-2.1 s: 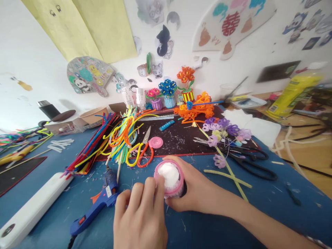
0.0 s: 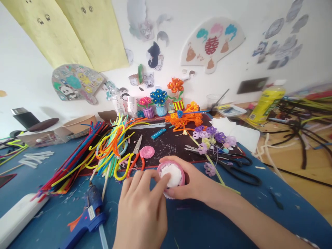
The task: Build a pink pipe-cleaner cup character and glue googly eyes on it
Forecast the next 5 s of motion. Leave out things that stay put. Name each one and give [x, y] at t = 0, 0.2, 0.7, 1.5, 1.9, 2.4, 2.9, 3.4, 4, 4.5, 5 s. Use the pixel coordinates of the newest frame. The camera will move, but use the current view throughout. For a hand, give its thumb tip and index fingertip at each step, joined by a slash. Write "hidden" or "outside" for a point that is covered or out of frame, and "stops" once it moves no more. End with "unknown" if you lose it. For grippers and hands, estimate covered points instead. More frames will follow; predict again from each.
pink pipe-cleaner cup with white stuffing: [171, 178] [169, 182] [172, 189] [175, 189] [173, 188] [169, 187] [171, 187] [169, 188] [166, 187] [169, 187] [170, 187]
left hand: [156, 187]/[169, 175] [159, 175]/[162, 166] [163, 175]/[165, 173] [162, 175]/[165, 182] [159, 174]/[163, 179] [153, 185]/[163, 179] [155, 186]/[165, 183] [155, 189]/[164, 189] [153, 181]/[166, 176] [156, 185]/[166, 181] [153, 192]/[169, 187]
right hand: [166, 198]/[161, 166] [168, 206]/[159, 168] [164, 203]/[159, 162] [161, 202]/[162, 155] [164, 201]/[163, 155] [165, 200]/[162, 157] [166, 199]/[162, 157] [166, 198]/[161, 157] [168, 217]/[163, 178] [171, 215]/[162, 178] [169, 213]/[161, 180]

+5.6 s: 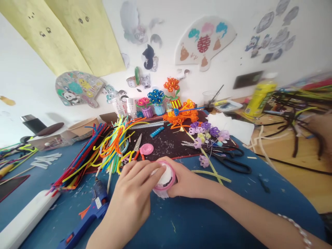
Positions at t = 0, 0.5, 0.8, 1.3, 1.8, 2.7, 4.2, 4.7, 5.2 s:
pink pipe-cleaner cup with white stuffing: [164, 178] [166, 177] [158, 167] [151, 133] [156, 133] [157, 138] [155, 139] [153, 139] [152, 138]
left hand: [146, 182]/[169, 171] [148, 201]/[176, 181] [138, 162]/[144, 148] [148, 130]/[151, 126] [154, 134]/[152, 122] [155, 137]/[154, 125] [152, 135]/[156, 131] [153, 140]/[156, 130] [145, 134]/[155, 135]
right hand: [167, 196]/[155, 170] [167, 198]/[154, 170] [161, 183]/[153, 155] [148, 147]/[150, 120] [160, 131]/[159, 123] [159, 133]/[161, 128] [155, 142]/[159, 133] [156, 141]/[156, 131] [153, 149]/[155, 132]

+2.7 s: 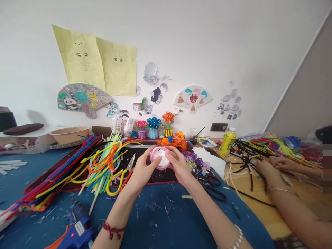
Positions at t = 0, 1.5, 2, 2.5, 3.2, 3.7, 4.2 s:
pink pipe-cleaner cup with white stuffing: [161, 158] [158, 159] [157, 159] [156, 158] [157, 172] [160, 174] [160, 174]
pink coiled pipe-cleaner disc: [142, 170] [142, 170] [142, 170] [142, 170] [142, 170] [142, 170] [162, 168]
left hand: [162, 157]/[158, 147] [157, 155]/[157, 152] [159, 159]/[159, 151] [152, 153]/[158, 155] [124, 184]/[126, 181] [144, 165]/[140, 164] [161, 170]/[164, 169]
right hand: [165, 154]/[164, 150] [159, 161]/[162, 154] [161, 160]/[159, 152] [158, 167]/[158, 152] [155, 183]/[155, 164] [161, 190]/[156, 167] [160, 186]/[156, 164]

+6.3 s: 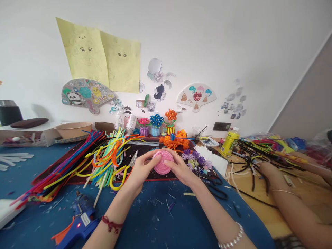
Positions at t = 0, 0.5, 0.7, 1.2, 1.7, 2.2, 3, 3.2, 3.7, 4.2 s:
left hand: [162, 155]/[164, 151] [164, 156]/[164, 151] [165, 157]/[166, 152] [168, 160]/[168, 154] [164, 157]/[165, 152] [163, 155]/[165, 152] [159, 157]/[160, 156] [159, 157]/[161, 156] [161, 154]/[159, 154] [162, 155]/[162, 153]
right hand: [163, 162]/[160, 152] [165, 157]/[160, 153] [165, 156]/[160, 154] [166, 154]/[161, 154] [162, 165]/[159, 152] [164, 157]/[160, 151] [165, 158]/[160, 151] [165, 158]/[160, 152] [166, 156]/[160, 154] [161, 162]/[159, 152]

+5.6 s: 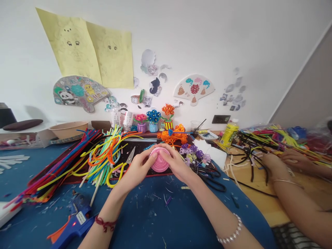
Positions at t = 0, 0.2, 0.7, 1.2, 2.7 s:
pink pipe-cleaner cup with white stuffing: [160, 159] [160, 159] [159, 158] [156, 155] [157, 151]
left hand: [160, 153]/[164, 147] [160, 154]/[163, 146] [157, 151]/[161, 147] [154, 149]/[154, 142] [156, 155]/[154, 142]
right hand: [160, 151]/[156, 148] [161, 151]/[156, 147] [164, 146]/[156, 148] [159, 155]/[158, 144] [162, 160]/[161, 138]

